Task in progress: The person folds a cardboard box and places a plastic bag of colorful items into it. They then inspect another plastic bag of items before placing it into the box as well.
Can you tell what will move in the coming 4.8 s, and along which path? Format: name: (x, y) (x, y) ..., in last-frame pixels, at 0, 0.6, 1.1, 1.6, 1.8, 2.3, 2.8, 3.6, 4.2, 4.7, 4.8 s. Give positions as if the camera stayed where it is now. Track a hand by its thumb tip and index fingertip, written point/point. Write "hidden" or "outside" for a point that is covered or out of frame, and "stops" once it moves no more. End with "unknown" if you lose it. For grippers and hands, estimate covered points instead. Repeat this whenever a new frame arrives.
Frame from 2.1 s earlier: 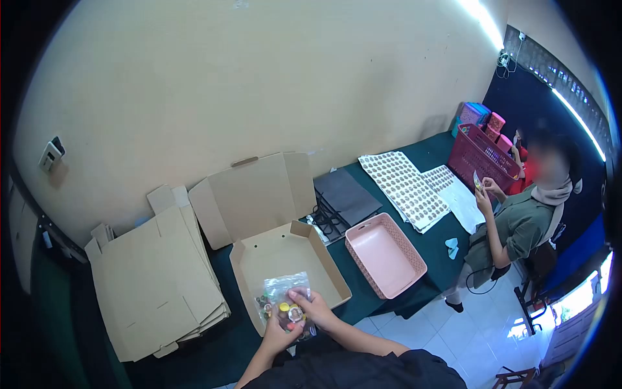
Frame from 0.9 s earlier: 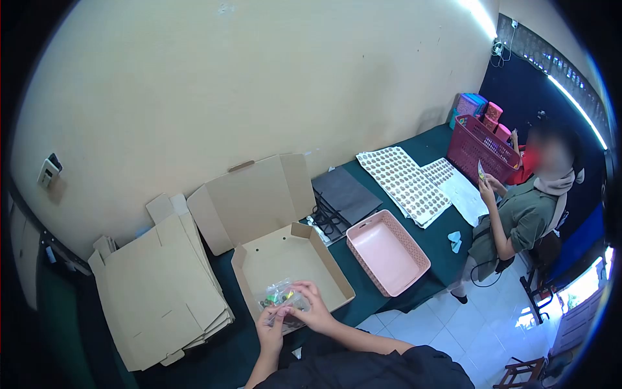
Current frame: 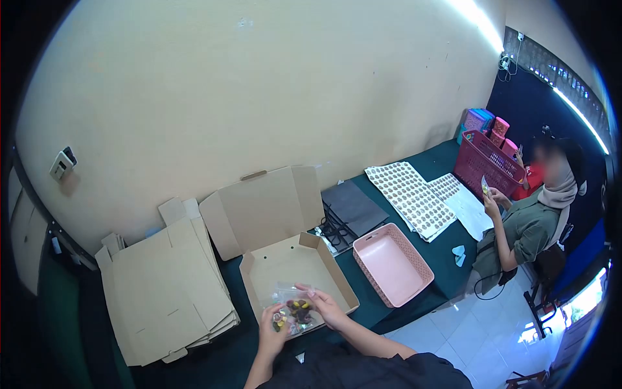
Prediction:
clear plastic bag of colorful items: (299, 309) (293, 315) (295, 317) (299, 326) (303, 323) (292, 309) (299, 319) (295, 313) (286, 315) (312, 299) (321, 288)
left hand: (289, 320)/(280, 305) (293, 316)/(294, 311) (301, 325)/(295, 315) (287, 315)/(285, 319) (286, 318)/(287, 317) (291, 316)/(283, 301) (283, 315)/(288, 311) (301, 329)/(285, 306) (281, 315)/(283, 312) stops
right hand: (308, 295)/(295, 292) (295, 312)/(291, 306) (299, 313)/(290, 311) (300, 309)/(293, 313) (304, 308)/(296, 315) (293, 312)/(288, 306) (296, 307)/(291, 308) (303, 298)/(294, 295) (288, 316)/(282, 310) (314, 296)/(312, 291) (323, 288)/(323, 282)

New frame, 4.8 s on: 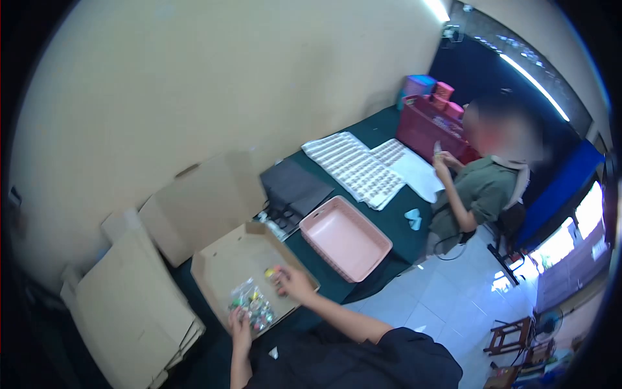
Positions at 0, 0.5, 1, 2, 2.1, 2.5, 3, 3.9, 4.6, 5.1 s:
clear plastic bag of colorful items: (276, 277) (280, 289) (264, 299) stops
left hand: (246, 315)/(240, 307) (256, 321)/(248, 315) (263, 321)/(254, 309) (262, 324)/(252, 314) stops
right hand: (277, 277)/(277, 271) (277, 285)/(281, 270) (274, 302)/(272, 279) (261, 307)/(259, 305) (262, 307)/(262, 307) (266, 306)/(267, 305) (272, 296)/(274, 283) (265, 298)/(269, 288) (263, 306)/(265, 306) (269, 300)/(273, 283)

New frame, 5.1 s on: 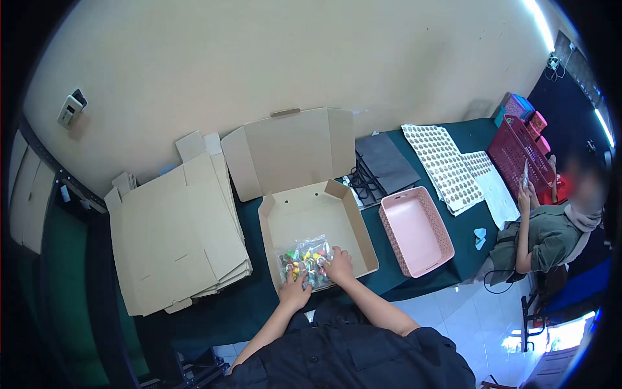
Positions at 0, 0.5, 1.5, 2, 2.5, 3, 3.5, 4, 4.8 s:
clear plastic bag of colorful items: hidden hidden (432, 247) (424, 242) (409, 215) (333, 237) (317, 245) (315, 239) (310, 239)
left hand: (310, 286)/(305, 273) (310, 285)/(304, 273) (310, 285)/(308, 273) (301, 285)/(303, 276) (281, 277)/(289, 272) (291, 219)/(303, 205) (317, 248)/(315, 233) (313, 241)/(312, 230) (324, 252)/(312, 231)
right hand: (325, 263)/(336, 248) (324, 264)/(333, 252) (322, 264)/(323, 255) (424, 239)/(427, 235) (407, 218)/(408, 213) (338, 241)/(335, 223) (325, 242)/(316, 234) (321, 240)/(315, 238) (320, 233)/(314, 241)

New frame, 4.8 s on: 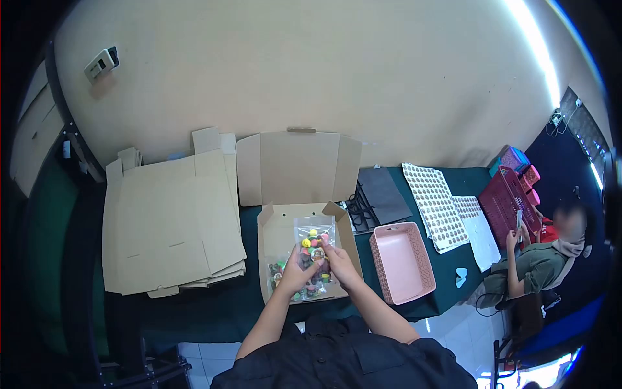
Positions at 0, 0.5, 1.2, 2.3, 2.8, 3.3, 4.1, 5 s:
clear plastic bag of colorful items: (315, 247) (311, 244) (315, 253) (309, 284) (319, 268) (314, 276) (313, 260) (308, 284)
left hand: (322, 264)/(313, 243) (309, 248)/(309, 240) (317, 264)/(312, 246) (301, 262)/(303, 256) (316, 263)/(315, 253) (304, 261)/(308, 260) (283, 253)/(287, 249) (297, 263)/(302, 262)
right hand: (322, 245)/(314, 252) (318, 247)/(310, 245) (320, 253)/(313, 251) (326, 261)/(315, 263) (324, 253)/(328, 239) (326, 256)/(317, 260) stops

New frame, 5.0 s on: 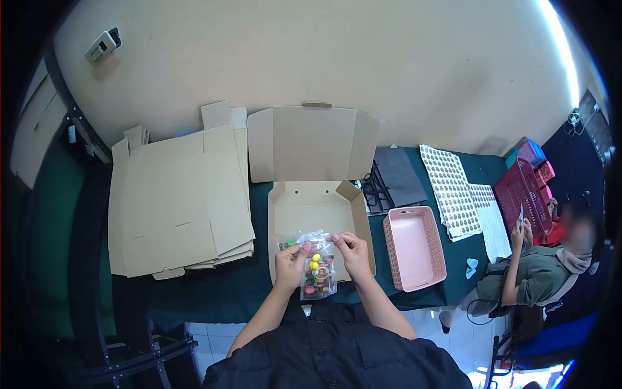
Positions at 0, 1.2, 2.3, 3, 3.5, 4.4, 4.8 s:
clear plastic bag of colorful items: (319, 270) (311, 238) (314, 246) (318, 269) (320, 235) (326, 263) (308, 257)
left hand: (308, 246)/(313, 245) (306, 242)/(315, 239) (321, 261)/(313, 241) (306, 253)/(309, 249) (316, 261)/(304, 225) (304, 250)/(310, 248) (283, 243)/(289, 241)
right hand: (334, 239)/(330, 241) (327, 241)/(316, 235) (318, 236)/(317, 234) (326, 244)/(325, 244) (332, 237)/(324, 224) (344, 238)/(325, 246) (327, 269)/(316, 267)

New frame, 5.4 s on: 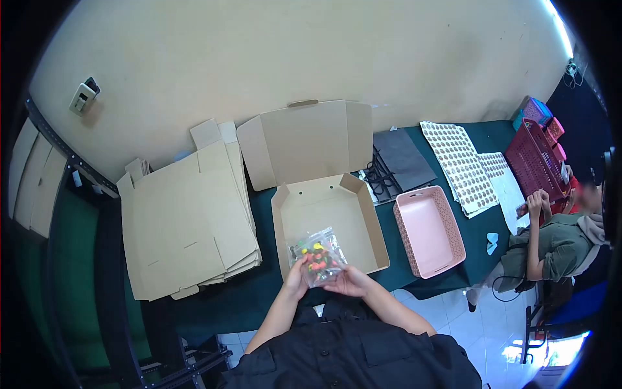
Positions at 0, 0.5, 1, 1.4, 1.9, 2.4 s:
clear plastic bag of colorful items: (320, 262) (345, 237) (340, 247) (338, 247) (336, 248) (345, 247)
left hand: (309, 257)/(320, 254) (315, 262)/(317, 255) (315, 271)/(308, 260) stops
right hand: (338, 257)/(321, 269) (355, 241)/(345, 242) (356, 250)/(359, 239) (337, 261)/(342, 256) (335, 264)/(343, 256) (342, 259)/(344, 255)

